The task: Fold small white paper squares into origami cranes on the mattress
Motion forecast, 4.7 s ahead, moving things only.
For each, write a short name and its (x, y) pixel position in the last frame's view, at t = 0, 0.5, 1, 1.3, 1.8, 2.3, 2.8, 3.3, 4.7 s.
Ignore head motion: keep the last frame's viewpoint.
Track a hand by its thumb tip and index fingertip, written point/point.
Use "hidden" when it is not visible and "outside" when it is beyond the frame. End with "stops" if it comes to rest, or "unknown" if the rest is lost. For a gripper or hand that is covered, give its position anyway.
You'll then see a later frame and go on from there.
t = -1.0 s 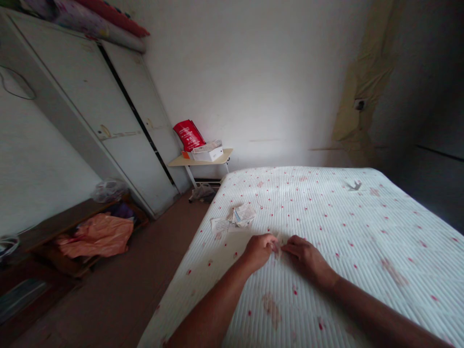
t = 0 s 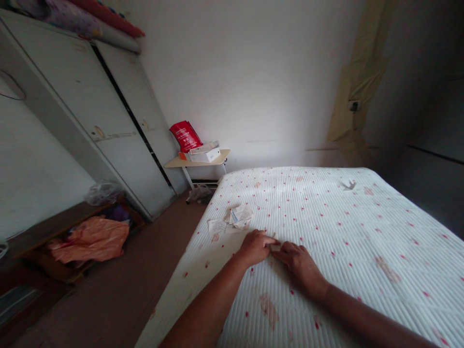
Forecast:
left hand: (268, 248)/(280, 242) (268, 248)/(277, 244) (270, 248)/(278, 247) (276, 255)/(277, 250) (270, 256)/(278, 252) (271, 258)/(274, 257) (273, 257)/(274, 259) (272, 256)/(273, 261) (268, 252)/(270, 255)
right hand: (284, 259)/(271, 255) (293, 252)/(280, 252) (291, 256)/(281, 258) (292, 248)/(278, 243) (289, 247)/(274, 243) (285, 254)/(278, 250) (280, 255)/(283, 260) (280, 251)/(281, 258) (284, 249)/(282, 253)

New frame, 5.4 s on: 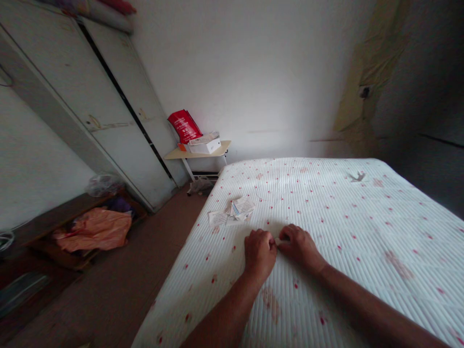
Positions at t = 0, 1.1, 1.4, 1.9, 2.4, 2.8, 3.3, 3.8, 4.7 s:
left hand: (270, 244)/(271, 245) (268, 247)/(273, 248) (268, 248)/(274, 248) (289, 261)/(277, 252) (279, 258)/(277, 251) (272, 246)/(274, 249) (271, 242)/(278, 241) (275, 250)/(281, 243) (267, 247)/(275, 241)

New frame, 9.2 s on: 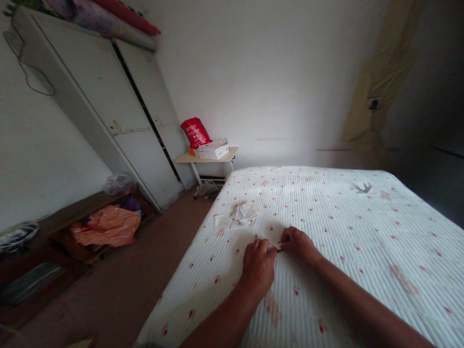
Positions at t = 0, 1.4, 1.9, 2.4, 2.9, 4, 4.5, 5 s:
small folded white paper: (276, 247) (276, 247) (277, 248) (278, 246) (278, 245) (273, 239) (278, 235) (280, 238)
left hand: (273, 255)/(276, 253) (271, 260)/(278, 251) (271, 261)/(278, 252) (272, 257)/(278, 252) (271, 253)/(276, 247) (270, 243)/(273, 241) (277, 236)/(275, 237) (276, 242)/(278, 224)
right hand: (284, 245)/(284, 244) (288, 243)/(284, 244) (293, 244)/(287, 243) (292, 246)/(280, 245) (290, 249)/(280, 246) (286, 240)/(279, 242) (283, 240)/(283, 248) (298, 238)/(290, 236)

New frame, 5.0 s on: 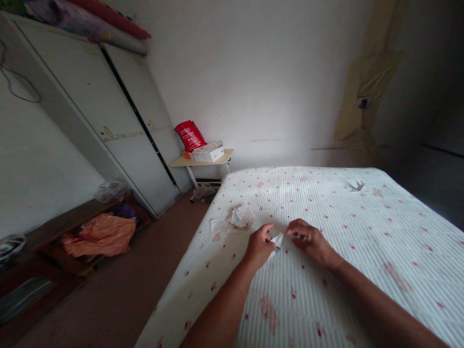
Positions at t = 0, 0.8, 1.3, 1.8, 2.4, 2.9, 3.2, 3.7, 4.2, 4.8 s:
left hand: (272, 245)/(274, 227) (268, 249)/(273, 251) (270, 253)/(274, 253) (272, 251)/(272, 257) (270, 250)/(272, 255) (269, 249)/(271, 254) (268, 249)/(270, 253) (268, 249)/(269, 251) (268, 250)/(268, 249) (266, 246)/(266, 246)
right hand: (294, 240)/(287, 238) (283, 247)/(282, 251) (279, 249)/(276, 251) (279, 250)/(278, 253) (278, 250)/(275, 251) (279, 246)/(277, 252) (281, 245)/(277, 251) (280, 245)/(280, 248) stops

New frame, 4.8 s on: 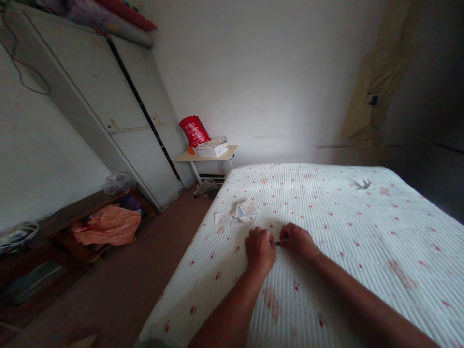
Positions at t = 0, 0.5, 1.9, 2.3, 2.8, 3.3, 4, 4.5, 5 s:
left hand: (269, 240)/(270, 240) (268, 241)/(271, 242) (270, 240)/(271, 242) (270, 239)/(270, 241) (270, 243)/(272, 243) (279, 245)/(276, 242) (276, 253)/(281, 241) (271, 246)/(277, 245) (270, 247)/(273, 251)

